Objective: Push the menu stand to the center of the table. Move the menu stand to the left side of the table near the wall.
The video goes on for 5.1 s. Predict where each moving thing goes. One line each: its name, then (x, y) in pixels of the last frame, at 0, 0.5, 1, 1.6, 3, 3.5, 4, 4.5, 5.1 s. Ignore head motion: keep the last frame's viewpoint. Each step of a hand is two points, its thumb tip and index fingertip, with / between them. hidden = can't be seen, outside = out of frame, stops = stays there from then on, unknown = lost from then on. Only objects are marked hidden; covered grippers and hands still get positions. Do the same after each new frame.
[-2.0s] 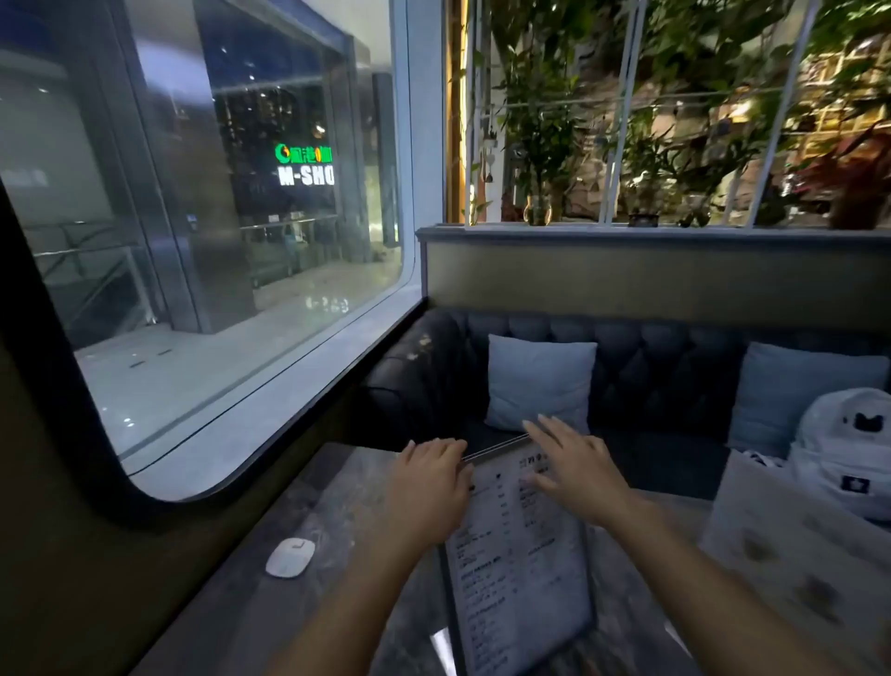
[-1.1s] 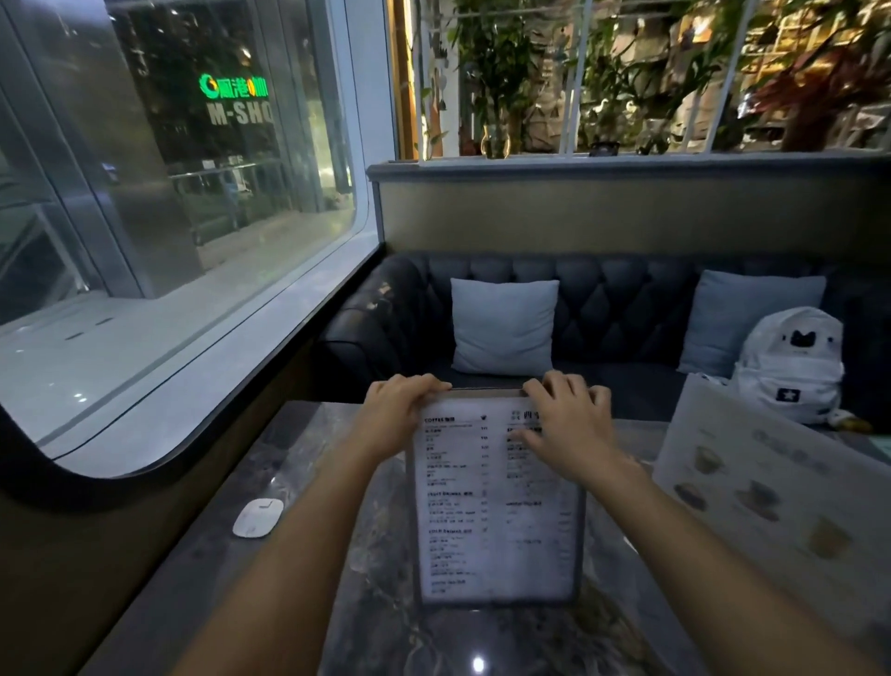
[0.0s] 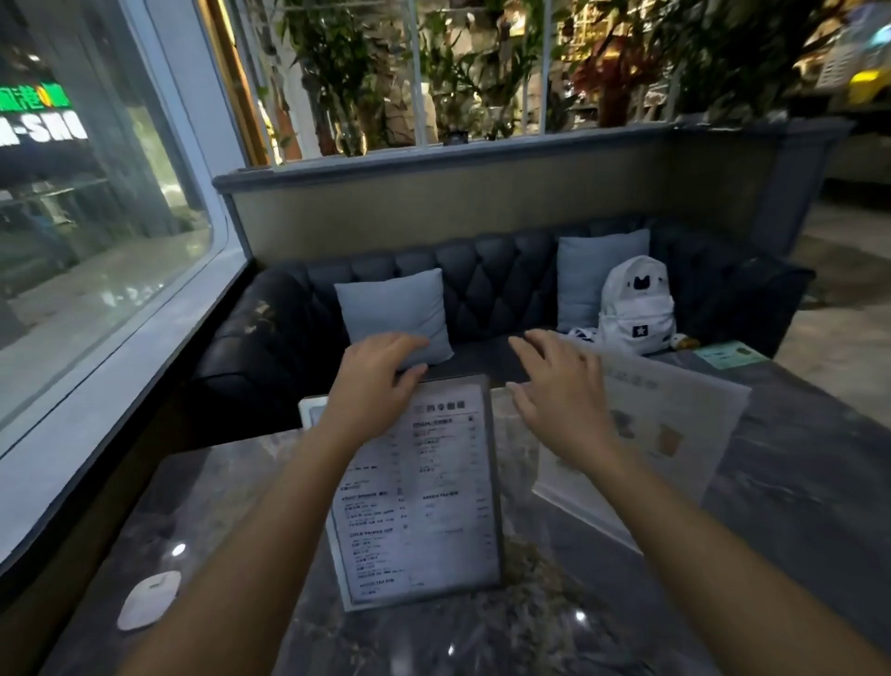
clear acrylic menu stand with drink pictures: (633, 446) (633, 446) (628, 463) (631, 471) (632, 481) stops
left hand: (421, 365)/(424, 341) (600, 377)/(621, 330) (604, 395)/(615, 344) (614, 416)/(619, 357) (428, 380)/(418, 360) (318, 393)/(306, 386) (323, 492)/(338, 495) (329, 502)/(337, 517) (328, 507)/(336, 515)
right hand: (513, 381)/(515, 336) (690, 429)/(700, 358) (679, 418)/(695, 351) (660, 412)/(693, 348) (471, 388)/(468, 344) (459, 382)/(485, 359) (489, 462)/(483, 463) (493, 468)/(483, 479) (491, 468)/(483, 478)

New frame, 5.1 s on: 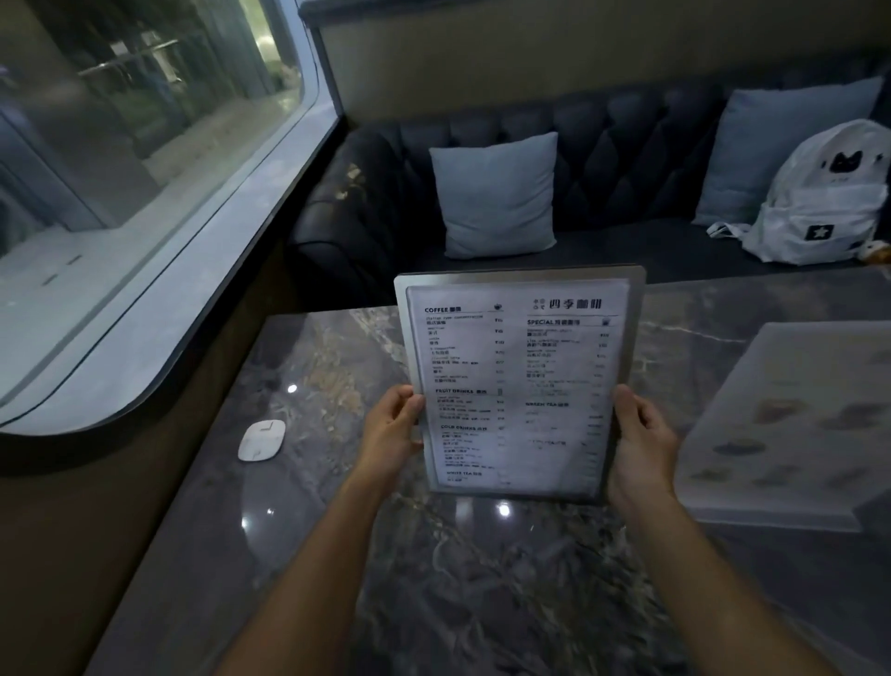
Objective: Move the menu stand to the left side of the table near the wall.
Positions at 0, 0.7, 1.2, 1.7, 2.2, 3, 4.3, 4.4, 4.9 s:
gray-framed text menu stand: (519, 390) (358, 432) (110, 529) (49, 589) (70, 590) (43, 653) outside outside outside
left hand: (420, 395)/(429, 405) (279, 462)/(296, 464) (48, 614)/(67, 606) outside outside outside outside outside outside
right hand: (615, 385)/(602, 395) (475, 387)/(467, 402) (253, 433)/(256, 450) (207, 476)/(205, 492) (238, 580)/(248, 527) (260, 593)/(258, 544) (175, 641)/(169, 550) (167, 643)/(161, 551) (165, 633)/(162, 578)

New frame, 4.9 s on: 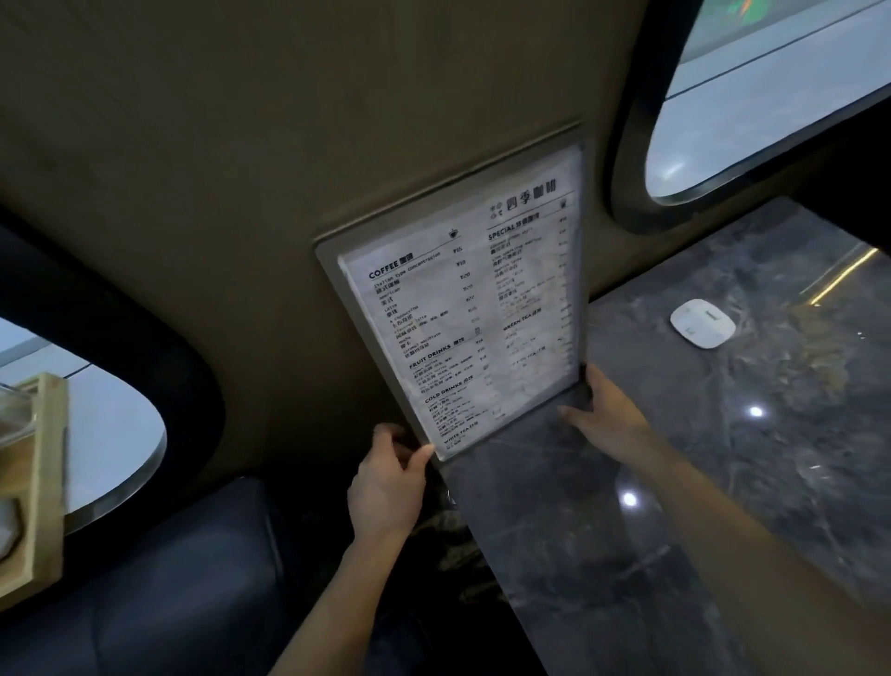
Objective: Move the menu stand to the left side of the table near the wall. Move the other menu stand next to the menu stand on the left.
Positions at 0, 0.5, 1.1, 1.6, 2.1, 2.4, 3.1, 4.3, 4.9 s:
gray-framed text menu stand: (473, 307) (430, 312) stops
clear acrylic menu stand with drink pictures: hidden hidden hidden hidden outside outside (840, 290) (702, 199) (697, 179)
left hand: (430, 439)/(405, 428) (560, 480)/(533, 439) outside outside outside outside (671, 310)/(675, 337) (623, 216)/(623, 223) (665, 201)/(633, 112)
right hand: (555, 403)/(568, 360) (705, 512)/(736, 461) outside unknown

